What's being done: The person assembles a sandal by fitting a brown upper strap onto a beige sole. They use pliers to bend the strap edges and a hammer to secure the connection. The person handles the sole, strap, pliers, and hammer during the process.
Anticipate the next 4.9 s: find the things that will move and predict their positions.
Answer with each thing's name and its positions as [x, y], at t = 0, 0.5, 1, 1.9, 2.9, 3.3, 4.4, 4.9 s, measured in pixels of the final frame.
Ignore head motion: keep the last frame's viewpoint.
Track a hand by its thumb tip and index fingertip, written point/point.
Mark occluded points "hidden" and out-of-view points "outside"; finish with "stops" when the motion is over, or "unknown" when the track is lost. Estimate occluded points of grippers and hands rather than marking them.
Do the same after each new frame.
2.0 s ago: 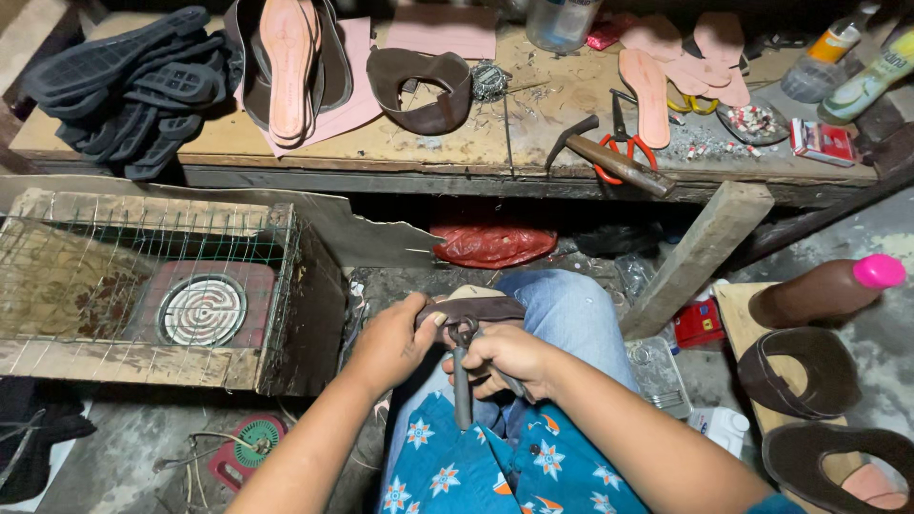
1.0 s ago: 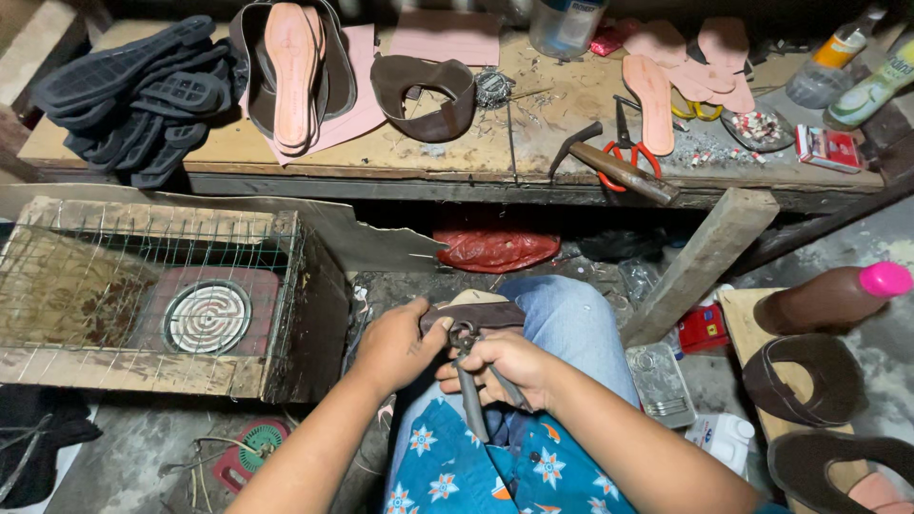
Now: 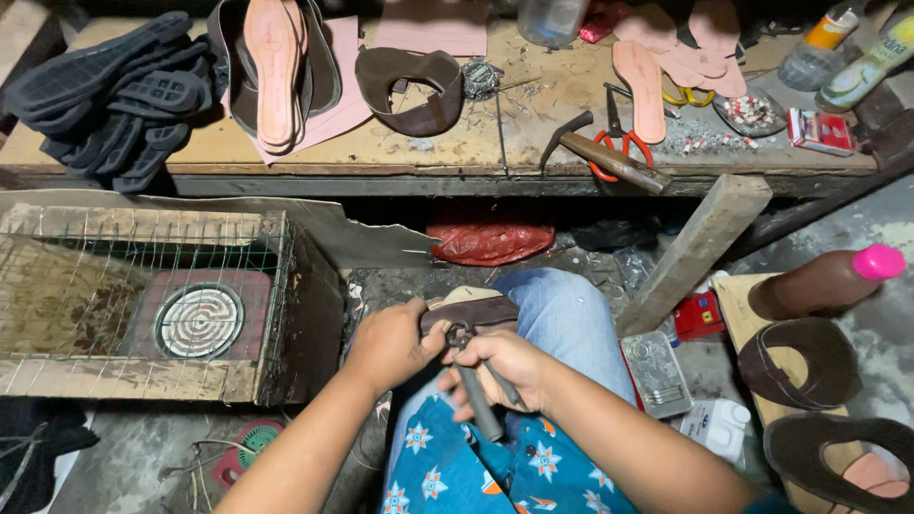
brown shoe upper with pink insole on a last: [463, 311] [466, 314] [470, 324] [492, 336] [507, 350] stops
gray metal pincer pliers: [474, 371] [465, 350] [513, 374] [503, 145] stops
wooden-handled cobbler's hammer: [600, 157] [600, 157] [600, 157] [612, 152] [575, 321] [560, 316] [560, 279] [613, 277]
left hand: [443, 329]/[422, 323] [460, 322]/[423, 325] [445, 354]/[435, 318] [456, 236]/[496, 259] [493, 231]/[523, 274] [498, 232]/[527, 276] [480, 228]/[521, 272] [497, 269]/[521, 271]
right hand: [466, 358]/[446, 365] [456, 364]/[462, 360] [497, 360]/[490, 346] [534, 145]/[546, 119] [577, 341]/[581, 329] [567, 339]/[576, 337] [556, 303]/[572, 315] [599, 302]/[591, 296]

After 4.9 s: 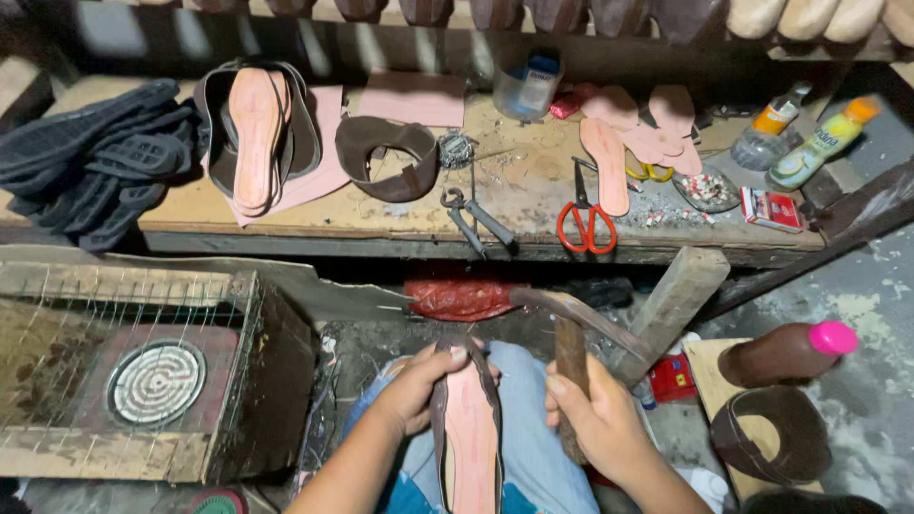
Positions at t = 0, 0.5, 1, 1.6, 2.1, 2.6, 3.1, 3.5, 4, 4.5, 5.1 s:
brown shoe upper with pink insole on a last: [468, 433] [479, 427] [488, 425] [486, 427] [477, 423] [458, 432] [390, 382] [358, 400] [343, 403] [365, 396] [401, 402]
wooden-handled cobbler's hammer: [571, 357] [563, 369] [635, 355] [603, 360] [630, 383] [576, 384] [567, 370] [510, 376] [482, 395] [487, 397] [499, 406]
left hand: [458, 346]/[484, 346] [489, 355]/[506, 348] [512, 369]/[518, 360] [508, 382]/[509, 363] [487, 365]/[481, 346] [455, 381]/[457, 359] [385, 380]/[370, 337] [358, 405]/[339, 364] [345, 404]/[325, 366] [385, 403]/[366, 363] [426, 411]/[403, 365]
right hand: [558, 382]/[553, 374] [563, 395]/[558, 378] [616, 369]/[613, 348] [591, 381]/[584, 386] [616, 397]/[604, 384] [567, 398]/[551, 395] [565, 386]/[539, 376] [511, 394]/[489, 391] [483, 410]/[466, 407] [488, 421]/[483, 411] [503, 440]/[481, 373]

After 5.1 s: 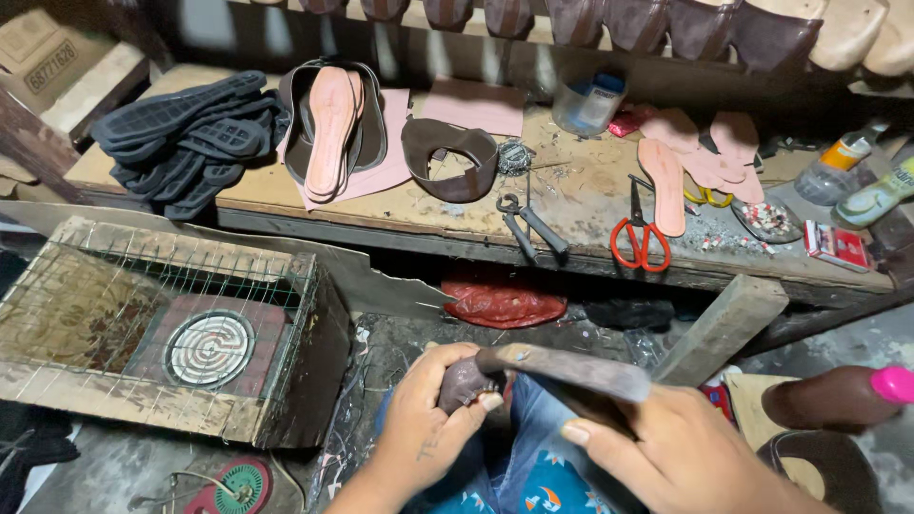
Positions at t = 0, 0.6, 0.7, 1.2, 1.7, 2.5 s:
brown shoe upper with pink insole on a last: [468, 388] [502, 379] [509, 378] [509, 382] [523, 389] [517, 389]
wooden-handled cobbler's hammer: [588, 397] [699, 395] [745, 406] [675, 423] [734, 455] [665, 384]
left hand: [491, 400]/[472, 354] [585, 405]/[583, 364] [589, 408]/[587, 367] [589, 408]/[588, 373] [561, 425]/[581, 373] [566, 424]/[575, 375]
right hand: [578, 435]/[555, 368] [694, 429]/[699, 406] [731, 441]/[723, 422] [654, 441]/[659, 411] [706, 453]/[719, 397] [631, 403]/[619, 387]

